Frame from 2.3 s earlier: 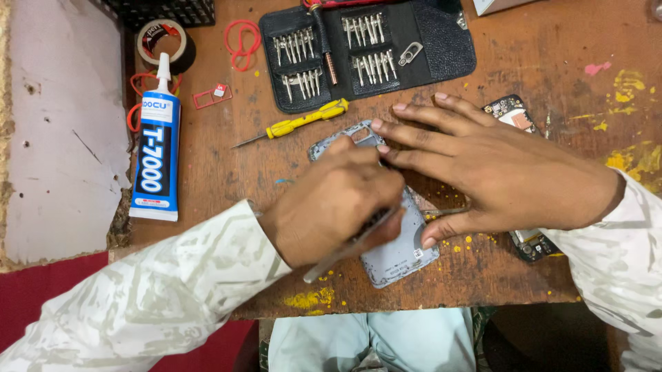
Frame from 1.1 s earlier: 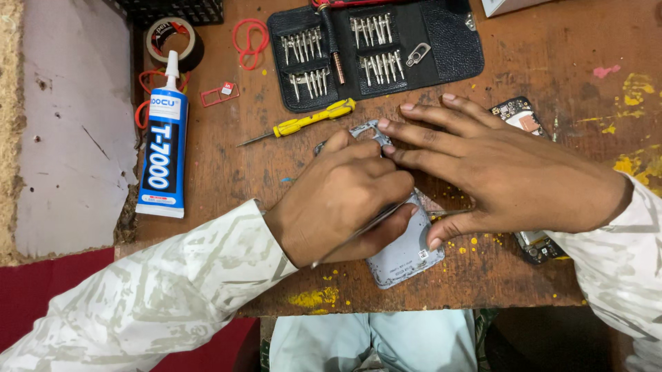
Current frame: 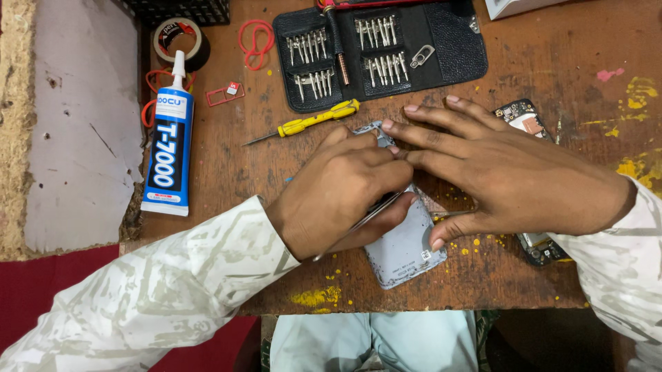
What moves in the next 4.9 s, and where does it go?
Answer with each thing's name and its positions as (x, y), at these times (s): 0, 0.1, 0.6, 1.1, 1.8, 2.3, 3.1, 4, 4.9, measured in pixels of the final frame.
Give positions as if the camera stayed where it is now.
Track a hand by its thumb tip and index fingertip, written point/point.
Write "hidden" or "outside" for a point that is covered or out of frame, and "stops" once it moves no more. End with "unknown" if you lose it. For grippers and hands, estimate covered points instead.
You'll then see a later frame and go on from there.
metal tweezers: (362, 221) (366, 230) (367, 243) (368, 244) (365, 232) (369, 238) (364, 225) (365, 240) (360, 234)
left hand: (409, 206)/(400, 190) (407, 209)/(399, 192) (410, 221)/(404, 201) (410, 223)/(405, 201) (406, 209)/(397, 193) (411, 216)/(402, 196) (406, 201)/(397, 184) (405, 220)/(391, 208) (405, 218)/(393, 202)

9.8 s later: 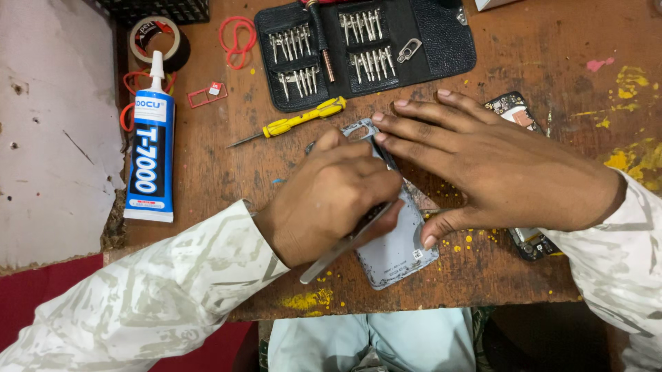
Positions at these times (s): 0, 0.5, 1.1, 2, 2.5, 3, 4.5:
left hand: (396, 211)/(380, 202) (395, 214)/(380, 205) (397, 218)/(382, 209) (396, 216)/(379, 204) (394, 225)/(379, 214) (392, 220)/(377, 210) (397, 225)/(386, 211)

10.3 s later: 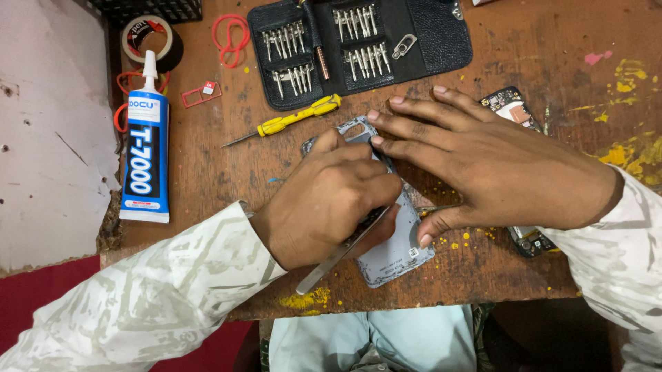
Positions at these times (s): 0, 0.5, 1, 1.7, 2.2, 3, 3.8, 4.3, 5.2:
metal tweezers: (350, 243) (348, 239) (345, 244) (349, 250) (349, 249) (348, 248) (350, 247) (347, 246) (334, 231)
left hand: (388, 222)/(376, 210) (390, 216)/(376, 203) (388, 221)/(375, 210) (392, 230)/(377, 214) (393, 229)/(377, 216) (394, 226)/(378, 215) (395, 230)/(382, 215) (395, 221)/(378, 211) (377, 190)/(369, 174)

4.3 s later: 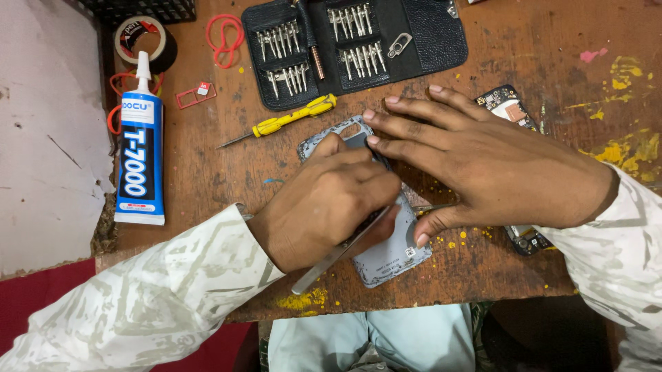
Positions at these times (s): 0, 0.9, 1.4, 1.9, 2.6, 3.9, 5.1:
metal tweezers: (345, 245) (332, 230) (335, 197) (350, 195) (345, 187) (267, 191) (349, 226)
gray-blue phone back cover: (367, 202) (372, 204) (384, 196) (364, 196) (376, 192) (371, 173) (386, 222)
opened phone with exposed circuitry: (518, 170) (518, 170) (518, 170) (510, 171) (501, 188) (515, 185) (515, 185)
left hand: (394, 219)/(377, 209) (375, 188)/(367, 172) (389, 180)/(369, 126) (379, 220)/(383, 110) (374, 213)/(365, 97) (373, 154)/(369, 115) (389, 225)/(378, 213)
right hand: (420, 245)/(380, 136) (414, 247)/(374, 125) (436, 240)/(405, 162) (413, 199)/(418, 146) (415, 191)/(417, 120) (431, 177)/(403, 100) (433, 214)/(399, 144)

